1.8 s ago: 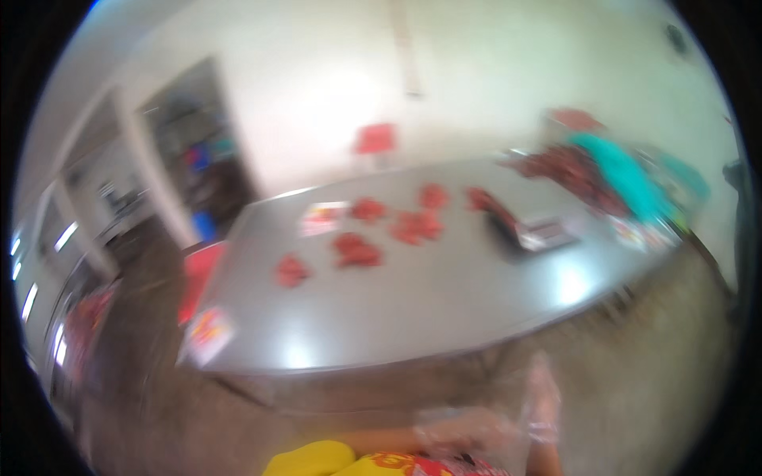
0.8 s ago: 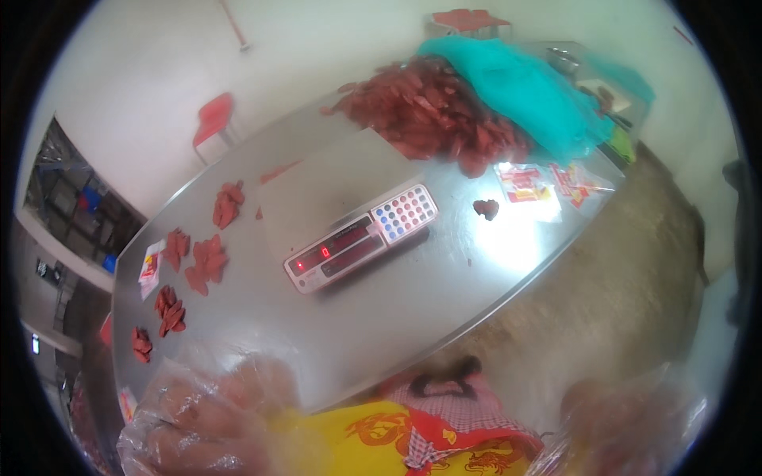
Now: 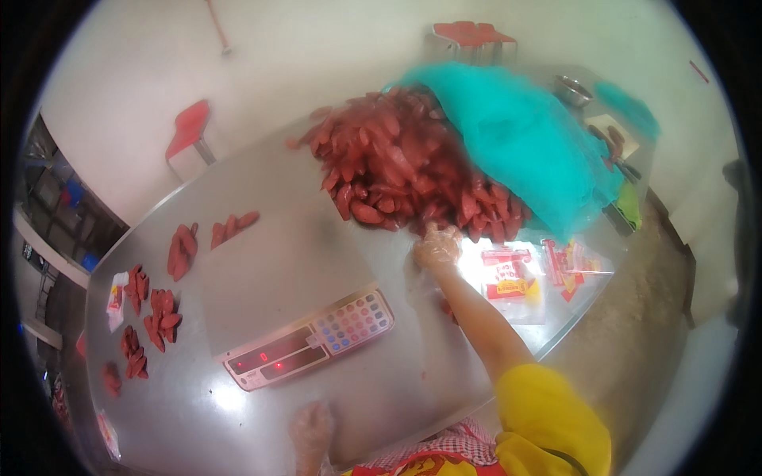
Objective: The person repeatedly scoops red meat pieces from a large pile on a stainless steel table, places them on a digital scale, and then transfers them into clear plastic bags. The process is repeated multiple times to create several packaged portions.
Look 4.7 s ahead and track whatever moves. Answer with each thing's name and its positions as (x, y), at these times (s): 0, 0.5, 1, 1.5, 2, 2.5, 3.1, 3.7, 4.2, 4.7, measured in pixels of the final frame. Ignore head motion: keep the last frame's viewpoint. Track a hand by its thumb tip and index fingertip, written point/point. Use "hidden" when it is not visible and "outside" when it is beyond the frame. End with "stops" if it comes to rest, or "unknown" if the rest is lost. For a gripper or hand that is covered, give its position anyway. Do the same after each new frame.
bunch of red meat slices: (436, 228) (344, 246) (251, 229) stops
left hand: (323, 409)/(320, 405) (300, 426)/(291, 422) (303, 433)/(294, 431) (297, 422)/(288, 420) (288, 417)/(283, 416) (283, 410)/(276, 409) (275, 411)/(269, 412) (270, 409)/(268, 409) (276, 401)/(271, 398) (285, 395)/(281, 392)
right hand: (421, 244)/(433, 230) (347, 238)/(342, 220) (384, 222)/(379, 212) (294, 165)/(299, 171) (320, 201)/(315, 195) (325, 204)/(321, 201) (279, 203)/(283, 207) (338, 236)/(342, 223) (374, 252)/(387, 208) (373, 214)/(364, 206)

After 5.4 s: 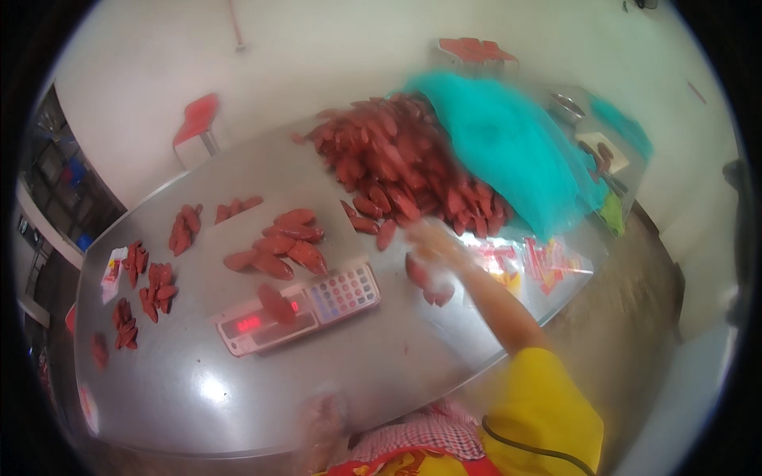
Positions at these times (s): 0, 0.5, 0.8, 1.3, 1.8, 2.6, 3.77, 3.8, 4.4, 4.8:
left hand: (333, 400)/(330, 394) (427, 278)/(413, 256) (404, 335)/(387, 332) (311, 373)/(297, 373) (254, 254)/(245, 245) (156, 370)/(160, 366) (216, 436)/(222, 432) (218, 437)/(224, 433) (235, 424)/(238, 418) (199, 419)/(205, 413)
right hand: (408, 252)/(403, 241) (430, 249)/(429, 242) (364, 211)/(363, 207) (347, 215)/(344, 209) (282, 231)/(279, 222) (424, 214)/(428, 215) (385, 237)/(406, 241) (383, 235)/(404, 240) (348, 210)/(348, 213) (362, 212)/(365, 197)

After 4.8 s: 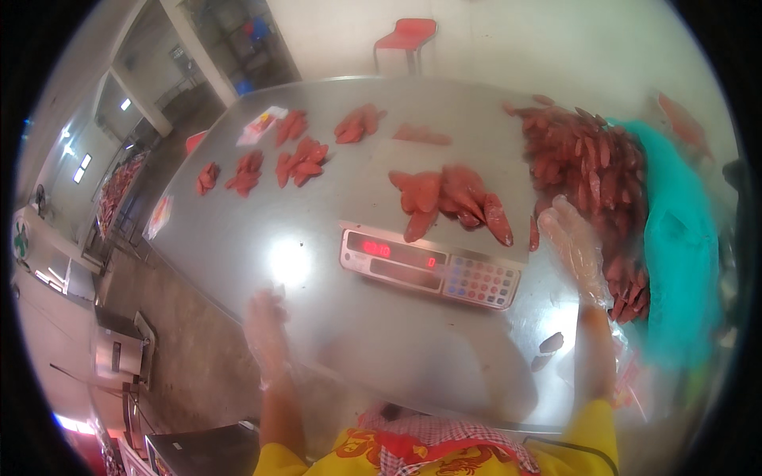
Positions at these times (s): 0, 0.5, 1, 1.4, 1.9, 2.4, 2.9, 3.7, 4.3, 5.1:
bunch of red meat slices: (448, 199) (448, 199) (417, 205) (409, 200) (402, 202) (329, 200) (210, 172) (217, 150) stops
left hand: (264, 295)/(274, 291) (449, 151)/(453, 147) (428, 198)/(437, 184) (406, 200)/(401, 168) (395, 237)/(390, 175) (317, 197)/(334, 189) (205, 166)/(217, 164) (203, 149)/(208, 140) (250, 177)/(259, 172) (339, 285)/(342, 263)
right hand: (546, 220)/(553, 207) (497, 216)/(532, 198) (423, 243)/(459, 173) (421, 228)/(439, 165) (413, 233)/(423, 168) (321, 201)/(324, 176) (209, 174)/(220, 158) (221, 134)/(224, 132) (389, 261)/(404, 253) (551, 254)/(560, 257)

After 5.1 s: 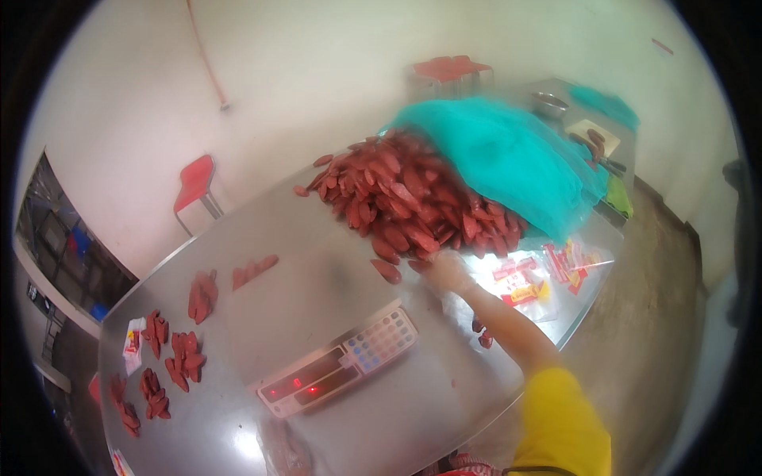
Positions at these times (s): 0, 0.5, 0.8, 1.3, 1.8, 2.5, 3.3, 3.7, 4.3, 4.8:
bunch of red meat slices: (423, 265) (308, 282) (308, 282) (318, 279) (305, 304) stops
left hand: (294, 438)/(280, 421) (297, 440)/(283, 423) (286, 442)/(273, 432) outside (348, 469)/(338, 468) outside/(341, 473) outside outside/(340, 473) (360, 473)/(350, 469) outside/(339, 473)
right hand: (416, 273)/(425, 268) (374, 252)/(385, 217) (388, 277)/(384, 263) (301, 251)/(298, 247) (430, 286)/(418, 280) (377, 264)/(371, 253) (403, 152)/(403, 152) (406, 175)/(391, 164) (345, 297)/(335, 283) (351, 257)/(349, 241)

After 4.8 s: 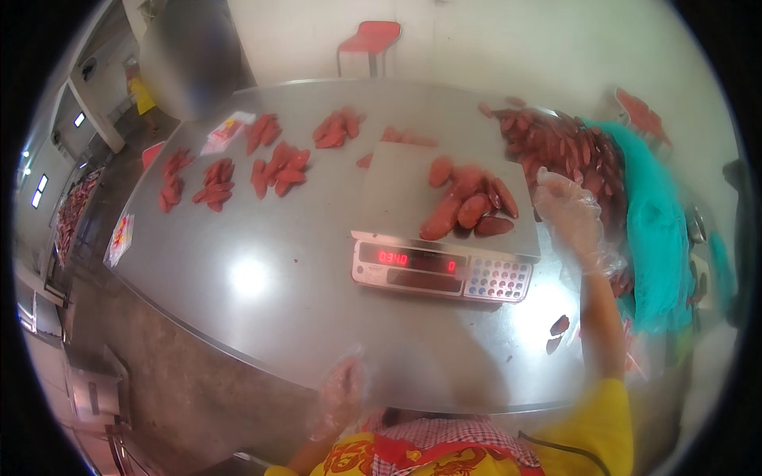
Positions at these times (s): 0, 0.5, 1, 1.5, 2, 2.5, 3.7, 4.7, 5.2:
left hand: (358, 370)/(355, 360) (350, 372)/(345, 358) (339, 362)/(342, 363) (339, 357)/(334, 350) (340, 359)/(334, 356) (347, 362)/(338, 355) (350, 361)/(352, 352) (305, 347)/(304, 337) (351, 369)/(349, 364)
right hand: (541, 192)/(545, 180) (445, 218)/(430, 211) (503, 193)/(504, 171) (545, 222)/(549, 231) (535, 187)/(528, 187) (554, 181)/(546, 185) (504, 171)/(506, 166) (450, 161)/(455, 147) (558, 253)/(559, 249)

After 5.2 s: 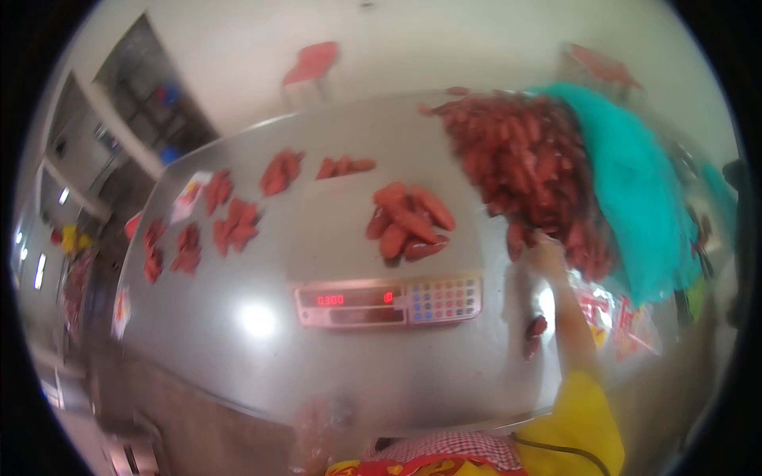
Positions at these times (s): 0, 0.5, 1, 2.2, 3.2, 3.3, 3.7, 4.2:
bunch of red meat slices: (408, 220) (408, 220) (408, 220) (401, 219) (283, 265) (260, 270) (176, 304) (161, 317)
left hand: (324, 404)/(324, 399) (340, 409)/(344, 406) (312, 406)/(323, 405) (332, 210)/(339, 200) (269, 260)/(283, 246) (256, 272)/(268, 259) (164, 298)/(173, 292) (143, 314)/(143, 308)
right hand: (529, 244)/(530, 239) (515, 217)/(520, 217) (491, 189)/(490, 185) (412, 272)/(421, 186) (285, 274)/(262, 246) (251, 287)/(236, 258) (172, 317)/(168, 296) (187, 314)/(185, 287)

